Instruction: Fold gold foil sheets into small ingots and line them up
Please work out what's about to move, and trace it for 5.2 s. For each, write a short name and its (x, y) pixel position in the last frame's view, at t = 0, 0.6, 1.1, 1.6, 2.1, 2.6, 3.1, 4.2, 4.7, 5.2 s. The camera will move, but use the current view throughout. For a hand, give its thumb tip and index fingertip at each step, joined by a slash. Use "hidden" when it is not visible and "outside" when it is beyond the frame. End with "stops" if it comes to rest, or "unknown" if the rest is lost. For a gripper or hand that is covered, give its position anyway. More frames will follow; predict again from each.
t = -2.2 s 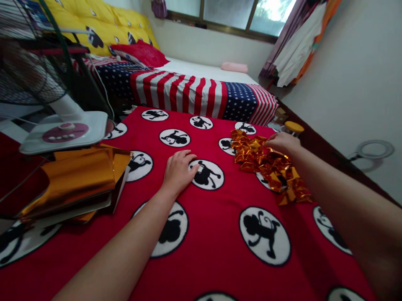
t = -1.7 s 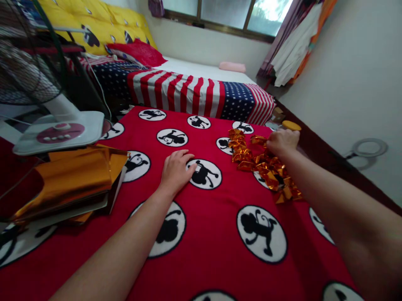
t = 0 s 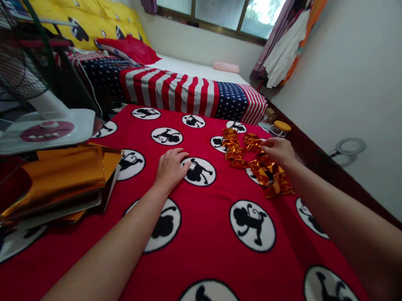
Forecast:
gold foil ingot: (255, 166) (255, 164) (254, 150) stops
gold foil ingot: (272, 191) (272, 191) (272, 191) (272, 191) (272, 191) (267, 185) (263, 181) (257, 170) (257, 164) (257, 164)
right hand: (262, 147)/(261, 146) (259, 162)/(257, 161) (260, 147)/(259, 146) (262, 172)/(264, 170) (277, 170)/(270, 168) (268, 176)/(264, 172) (274, 178)/(270, 177) (252, 176)/(251, 173) (291, 171)/(288, 169) (288, 160)/(286, 161)

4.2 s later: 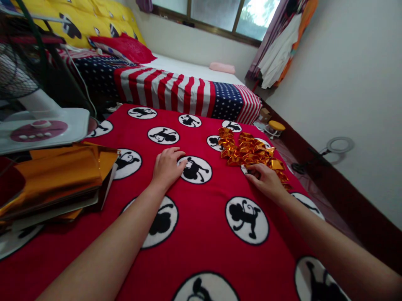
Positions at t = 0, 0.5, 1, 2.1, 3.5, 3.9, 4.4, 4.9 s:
gold foil sheet: (62, 173) (62, 173) (62, 173) (62, 173) (68, 180) (67, 180) (48, 170) (185, 180)
left hand: (186, 160)/(186, 155) (186, 160)/(187, 154) (186, 160)/(186, 154) (181, 184)/(183, 170) (54, 209)/(56, 206) (62, 209)/(47, 214) outside (172, 190)/(172, 184)
right hand: (247, 174)/(246, 170) (283, 167)/(280, 166) (281, 158)/(279, 158) (184, 191)/(191, 176) (189, 193)/(182, 194) (189, 194)/(182, 194) (189, 194)/(182, 194) (196, 194)/(193, 184)

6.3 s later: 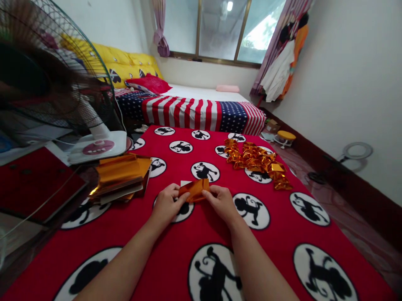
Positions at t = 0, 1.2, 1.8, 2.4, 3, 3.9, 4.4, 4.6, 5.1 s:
gold foil sheet: (194, 190) (193, 193) (193, 195) (193, 195) (194, 196) (193, 197) (193, 201) stops
left hand: (189, 193)/(187, 200) (190, 191)/(189, 189) (188, 189)/(188, 189) (188, 189)/(189, 189) (188, 190)/(190, 188) (183, 189)/(183, 196) stops
right hand: (203, 191)/(208, 201) (202, 185)/(202, 187) (202, 186)/(203, 191) (202, 186)/(205, 193) (202, 186)/(202, 190) (202, 188)/(203, 193) stops

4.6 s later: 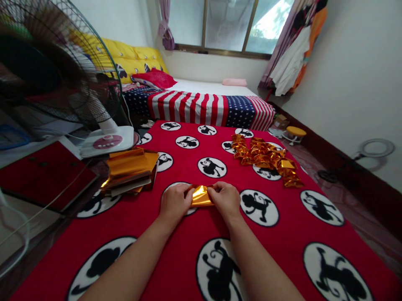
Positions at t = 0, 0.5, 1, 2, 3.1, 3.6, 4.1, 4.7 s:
left hand: (193, 189)/(193, 191) (191, 189)/(192, 191) (190, 184)/(191, 186) (191, 185)/(190, 191) (195, 194)/(200, 196) (205, 201)/(199, 195) (198, 195)/(199, 195) (193, 189)/(196, 192)
right hand: (211, 188)/(211, 190) (213, 187)/(211, 190) (212, 183)/(212, 186) (214, 181)/(212, 185) (214, 188)/(214, 191) (215, 186)/(216, 184) (196, 183)/(196, 172) (184, 180)/(187, 165)

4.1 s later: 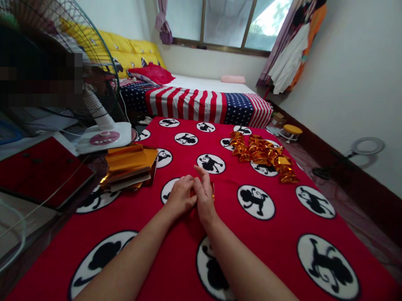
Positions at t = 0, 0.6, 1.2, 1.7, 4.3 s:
gold foil sheet: (204, 191) (203, 193) (200, 193) (200, 192) (195, 192)
left hand: (197, 191)/(198, 191) (192, 185)/(195, 188) (194, 194)/(193, 193) (195, 195)/(194, 195) (231, 209)/(226, 183)
right hand: (195, 178)/(196, 168) (184, 175)/(186, 161) (205, 182)/(206, 165) (197, 217)/(201, 189) (201, 207)/(200, 187)

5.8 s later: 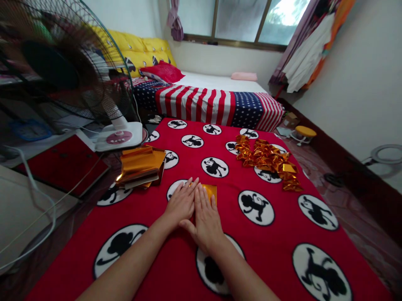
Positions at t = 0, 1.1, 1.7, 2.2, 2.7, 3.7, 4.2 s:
gold foil sheet: (207, 195) (201, 196) (202, 198) (206, 192) (204, 205) (204, 201) (207, 189)
left hand: (195, 200)/(202, 185) (194, 200)/(197, 177) (195, 202)/(188, 170) (199, 199)/(197, 182) (197, 193)/(192, 174) (203, 186)/(202, 188) (198, 179)/(200, 182)
right hand: (184, 218)/(197, 191) (217, 201)/(221, 182) (203, 210)/(205, 197) (223, 191)/(225, 178) (217, 196)/(214, 198) (217, 190)/(215, 194) (224, 182)/(221, 185)

